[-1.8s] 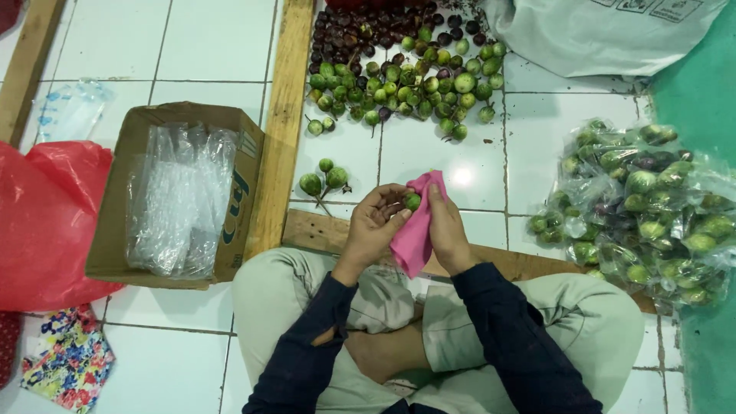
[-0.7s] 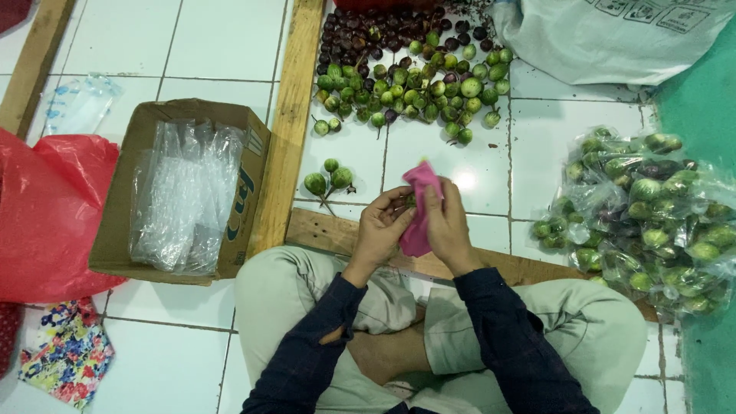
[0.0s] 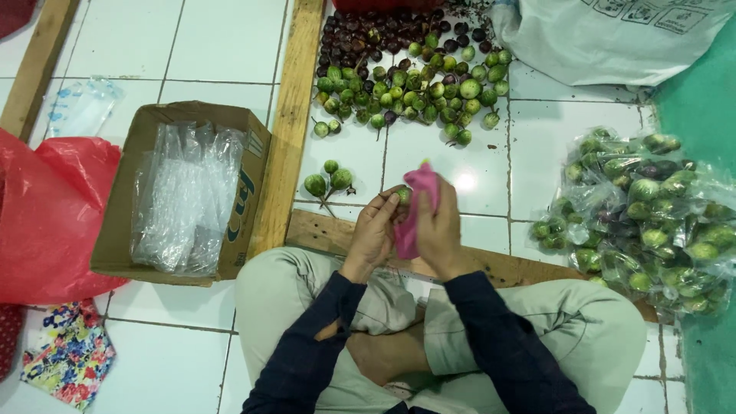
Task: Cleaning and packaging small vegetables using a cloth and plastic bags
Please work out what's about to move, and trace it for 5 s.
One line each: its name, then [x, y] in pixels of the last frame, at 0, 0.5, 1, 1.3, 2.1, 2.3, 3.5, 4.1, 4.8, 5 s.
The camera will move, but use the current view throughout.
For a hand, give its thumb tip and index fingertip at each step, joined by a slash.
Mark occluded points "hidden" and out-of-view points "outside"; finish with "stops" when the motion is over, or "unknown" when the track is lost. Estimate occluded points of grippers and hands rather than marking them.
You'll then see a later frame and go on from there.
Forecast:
pink cloth: [415, 207] [414, 209] [392, 240] [425, 210] [406, 213] [405, 213] [410, 211] [422, 206] stops
small round green eggplant: [404, 195] [403, 199] [388, 192] [394, 188] hidden hidden hidden hidden hidden hidden
left hand: [396, 196]/[403, 187] [401, 192]/[407, 195] [378, 192]/[384, 190] [393, 193]/[388, 174] [393, 209]/[401, 192] [392, 197]/[398, 187] [378, 195]/[383, 204] [379, 196]/[383, 180] [421, 214]/[410, 188] [423, 213]/[416, 192]
right hand: [423, 179]/[411, 174] [413, 192]/[420, 181] [377, 234]/[382, 218] [438, 179]/[429, 170] [414, 193]/[410, 170] [407, 195]/[414, 183] [427, 184]/[417, 189] [432, 188]/[425, 187] [419, 183]/[407, 182] [428, 184]/[412, 182]

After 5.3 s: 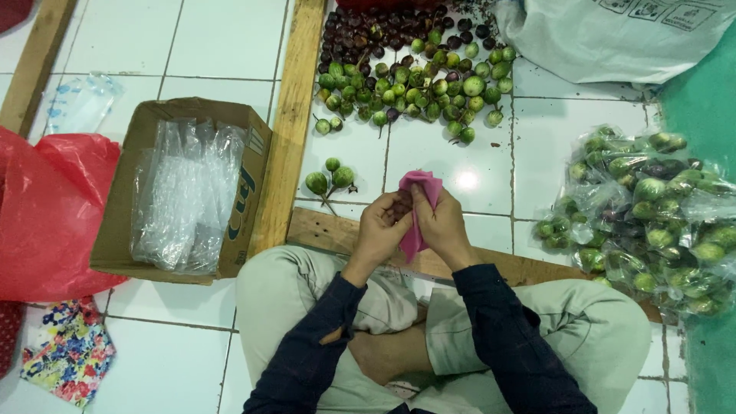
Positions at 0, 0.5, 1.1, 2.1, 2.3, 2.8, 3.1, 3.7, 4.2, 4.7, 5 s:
pink cloth: [417, 207] [432, 200] [431, 204] [419, 200] [421, 187] [426, 199] [411, 194] [415, 198] [430, 202] [442, 224] [426, 252]
small round green eggplant: hidden [423, 203] [419, 202] [404, 196] [406, 188] [413, 200] [409, 200] [400, 199] [408, 208] [358, 227] hidden
left hand: [416, 213]/[413, 198] [427, 215]/[419, 194] [423, 213]/[416, 196] [399, 196]/[398, 191] [404, 199]/[397, 185] [410, 210]/[408, 191] [394, 197]/[398, 193] [399, 198]/[405, 199] [407, 209]/[405, 205] [364, 227]/[357, 217] [358, 241]/[355, 240]
right hand: [415, 185]/[411, 192] [442, 178]/[427, 205] [438, 180]/[425, 202] [416, 185]/[408, 192] [421, 185]/[414, 182] [425, 183]/[419, 193] [403, 197]/[403, 183] [417, 190]/[408, 189] [439, 181]/[425, 200] [428, 209]/[436, 218] [417, 266]/[438, 244]

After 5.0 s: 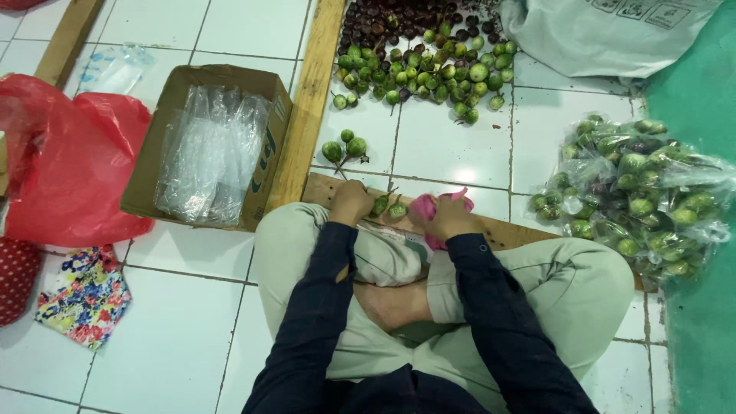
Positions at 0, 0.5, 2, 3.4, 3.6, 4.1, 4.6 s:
small clear plastic bag: hidden hidden hidden [411, 122] [425, 148] [418, 143] [425, 135]
left hand: [367, 200]/[364, 202] [370, 199]/[358, 193] [197, 178]/[181, 164] [357, 154]/[360, 143] [401, 150]/[397, 133] [408, 149]/[410, 133] [408, 153]/[413, 137]
right hand: [422, 223]/[441, 206] [414, 224]/[443, 200] [224, 178]/[217, 167] [439, 95]/[438, 101] [451, 129]/[448, 131] [420, 152]/[416, 145] [443, 138]/[439, 142]

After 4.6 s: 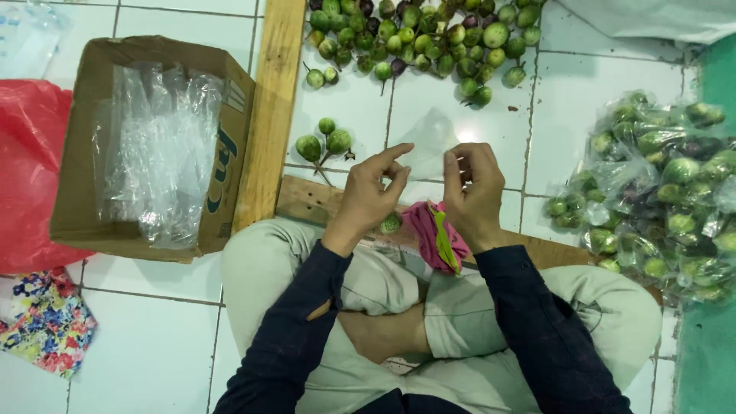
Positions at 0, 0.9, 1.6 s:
small round green eggplant: [390, 223] hidden [397, 192]
small clear plastic bag: [428, 147] [387, 139] [411, 140]
left hand: [406, 170]/[413, 149] [351, 141]/[358, 133] [392, 161]/[397, 153]
right hand: [452, 153]/[447, 157] [393, 235]/[385, 221] [388, 204]/[396, 175]

